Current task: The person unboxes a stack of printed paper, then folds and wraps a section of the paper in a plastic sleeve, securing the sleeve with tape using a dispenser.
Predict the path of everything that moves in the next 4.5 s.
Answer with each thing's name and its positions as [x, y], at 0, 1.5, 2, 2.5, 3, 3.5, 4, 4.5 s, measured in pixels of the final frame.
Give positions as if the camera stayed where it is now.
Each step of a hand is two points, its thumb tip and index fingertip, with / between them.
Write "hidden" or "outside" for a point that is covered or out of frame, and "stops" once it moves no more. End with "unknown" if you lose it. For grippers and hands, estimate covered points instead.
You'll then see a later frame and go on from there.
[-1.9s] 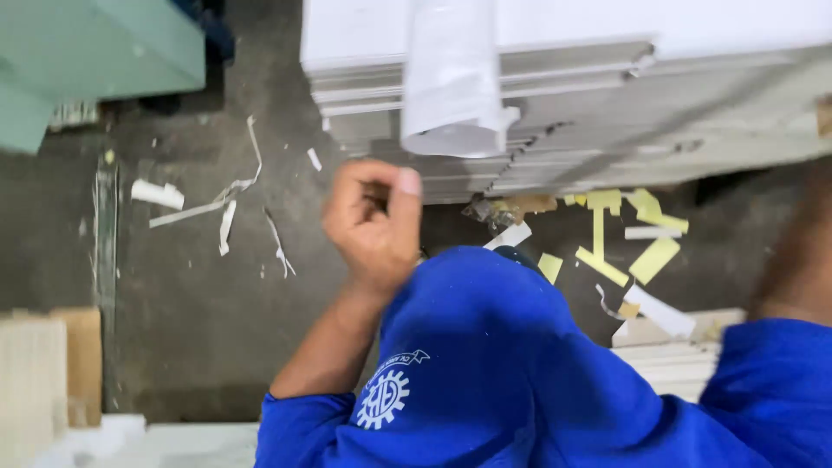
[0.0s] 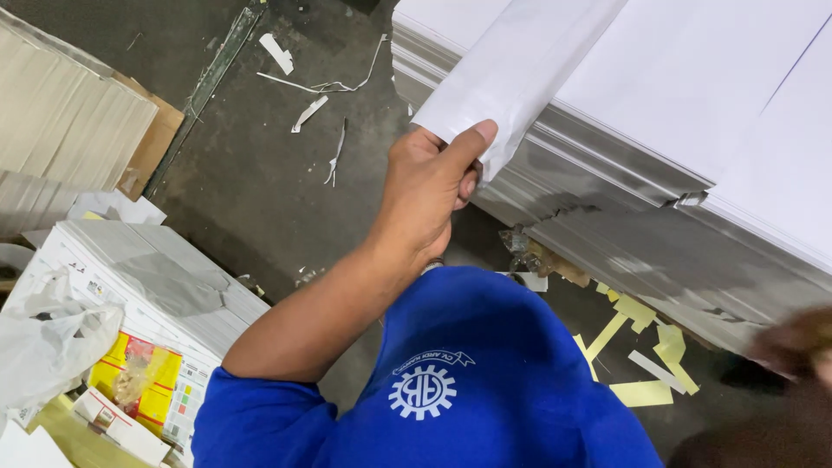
white wrapped paper bundle: [530, 58] [528, 54] [539, 40] [566, 25] [615, 28] [641, 38] [654, 25] [689, 34]
yellow utility knife: hidden [557, 222] [551, 204] [525, 165] [493, 137] [481, 106] [464, 61] [488, 99]
white paper strip with green print: hidden [451, 138] [477, 160] [498, 144] [513, 142] [536, 157] [548, 155] [538, 150]
left hand: [487, 129]/[493, 135] [470, 139]/[475, 131] [474, 149]/[470, 151] [499, 138]/[497, 148] [500, 121]/[470, 94] [513, 115]/[517, 126] [534, 123]/[533, 150] [523, 128]/[528, 132]
right hand: [763, 338]/[747, 306] [569, 251]/[578, 222] [554, 224]/[563, 200] [521, 181]/[530, 157] [486, 155]/[493, 123] [471, 133]/[450, 124] [472, 87]/[465, 51] [482, 117]/[496, 84]

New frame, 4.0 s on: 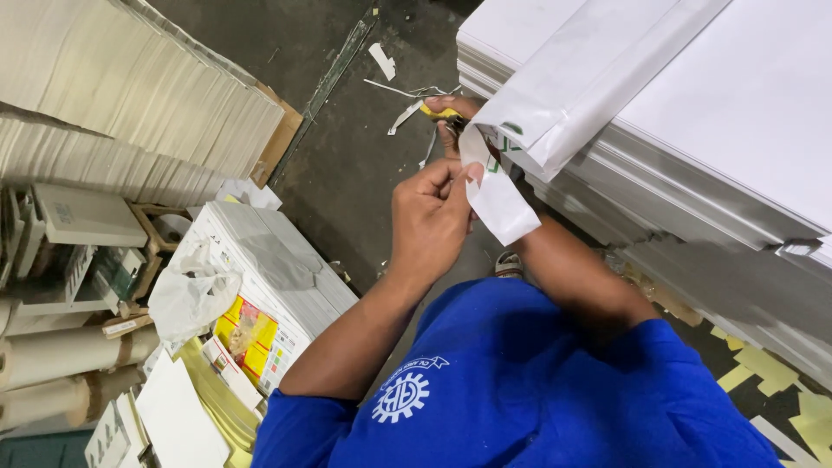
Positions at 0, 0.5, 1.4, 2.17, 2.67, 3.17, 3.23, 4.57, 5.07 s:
white wrapped paper bundle: [608, 68] [653, 72] [653, 72] [653, 72] [653, 72] [433, 70] [408, 70] outside outside
yellow utility knife: [439, 110] [482, 135] [556, 255] [515, 272] [756, 334] hidden hidden outside outside
white paper strip with green print: [494, 195] [461, 185] [468, 156] [334, 98] hidden hidden hidden outside outside
left hand: [477, 168]/[482, 190] [443, 178]/[452, 179] [486, 155]/[484, 137] [365, 82]/[344, 72] unknown
right hand: [448, 132]/[442, 101] [480, 151]/[484, 123] [540, 281]/[569, 227] [525, 310]/[533, 255] [701, 359]/[740, 312] [799, 130]/[828, 119] [810, 145]/[813, 162] [465, 128]/[479, 64] [510, 127]/[571, 107]

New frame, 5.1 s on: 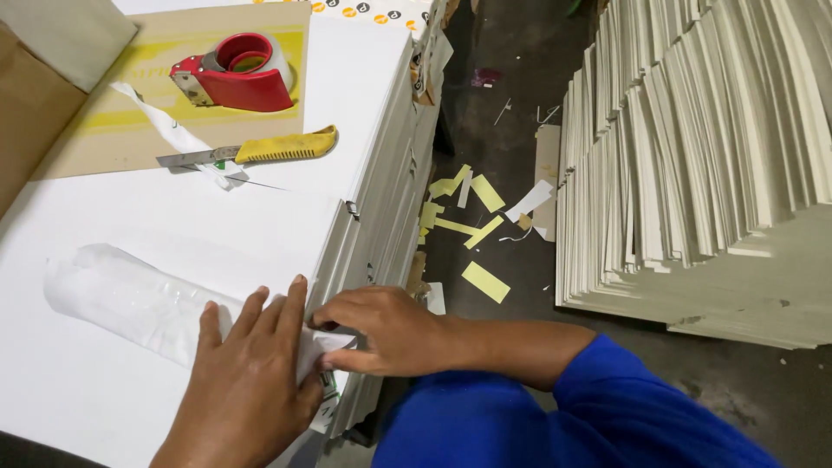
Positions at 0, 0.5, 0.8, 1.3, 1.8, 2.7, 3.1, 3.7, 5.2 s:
white wrapped paper bundle: [189, 322] [167, 325] [206, 315] [221, 300] [207, 316] [211, 314] [210, 319] [216, 308] [257, 365]
left hand: [312, 379]/[295, 280] [320, 359]/[313, 321] [355, 339]/[346, 318] [368, 316]/[358, 296] [375, 332]/[384, 287] [377, 356]/[378, 318] [374, 370]/[372, 329] [375, 376]/[376, 335] [372, 368]/[378, 342]
right hand: [327, 369]/[318, 325] [330, 345]/[326, 329] [368, 324]/[366, 307] [381, 310]/[384, 307] [315, 399]/[337, 395] [331, 417]/[352, 410] [346, 441]/[367, 424] [403, 404]/[425, 381] [381, 359]/[386, 353]

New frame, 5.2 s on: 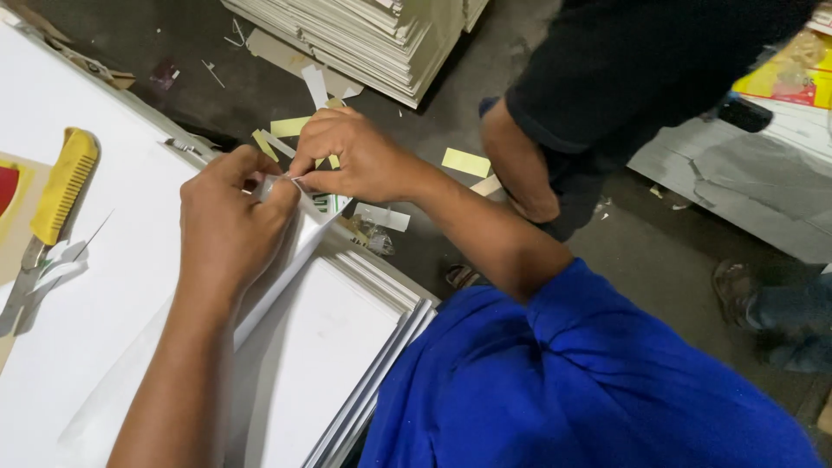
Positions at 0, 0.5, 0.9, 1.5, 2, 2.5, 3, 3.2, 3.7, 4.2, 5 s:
white wrapped paper bundle: [254, 299] [283, 274] [282, 251] [188, 313] [202, 279] [213, 255] [226, 239] [233, 239] [237, 243] [237, 248] [234, 254]
left hand: [292, 183]/[276, 174] [280, 189]/[272, 179] [264, 186]/[257, 178] [300, 164]/[291, 165] [304, 160]/[295, 164] [336, 166]/[301, 154] [324, 170]/[299, 145] [326, 171]/[302, 144] [329, 169]/[305, 147] [328, 173]/[303, 150] [330, 176]/[280, 121]
right hand: [305, 186]/[298, 177] [302, 208]/[299, 203] [306, 205]/[294, 207] [355, 198]/[332, 174] [325, 183]/[331, 175] [317, 174]/[322, 140] [341, 158]/[326, 148] [335, 166]/[335, 158] [329, 165]/[335, 175] [322, 153]/[342, 169] [307, 152]/[329, 170]

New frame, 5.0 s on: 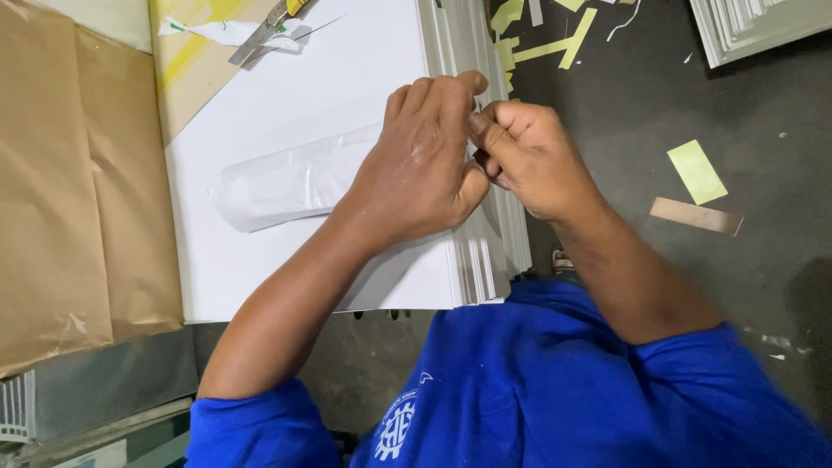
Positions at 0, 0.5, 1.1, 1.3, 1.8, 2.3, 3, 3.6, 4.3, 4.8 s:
white wrapped paper bundle: [338, 172] [322, 181] [317, 185] [314, 174] [297, 176] [284, 179] [293, 179] [303, 184] [300, 186] [309, 184]
red tape dispenser: hidden hidden hidden hidden hidden outside outside [588, 121] [545, 207] [569, 192]
left hand: [472, 172]/[476, 81] [481, 198]/[393, 122] [455, 188]/[391, 134] [446, 197]/[392, 138] [438, 201]/[381, 160] [428, 200]/[374, 164] [434, 202]/[382, 167] [448, 186]/[390, 153] [429, 196]/[377, 163] [437, 198]/[382, 160]
right hand: [479, 117]/[482, 150] [452, 135]/[471, 167] [463, 149]/[456, 163] [449, 188]/[439, 140] [430, 176]/[413, 153] outside outside [613, 100]/[570, 108] [533, 207]/[482, 191] [510, 182]/[496, 187]

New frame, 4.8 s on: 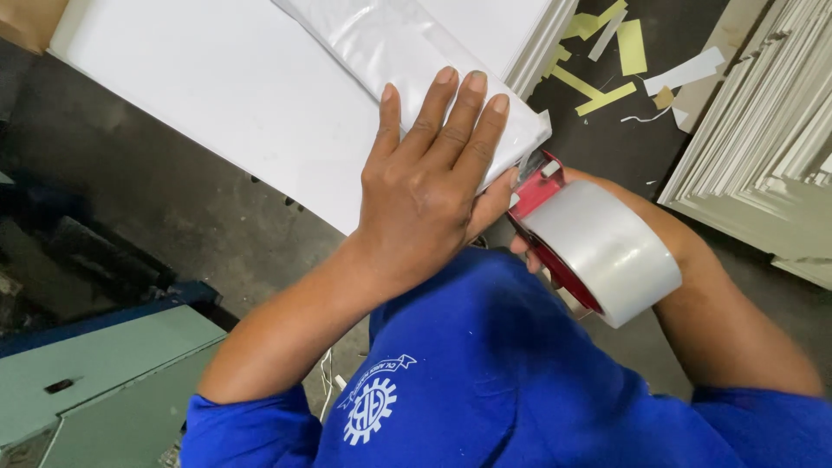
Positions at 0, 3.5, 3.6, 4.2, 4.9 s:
white wrapped paper bundle: [397, 52] [389, 50] [379, 95] [393, 127] [384, 79]
red tape dispenser: [591, 244] hidden outside hidden hidden
left hand: [510, 174]/[498, 98] [463, 89]/outside [443, 84]/outside [318, 70]/[328, 36] outside

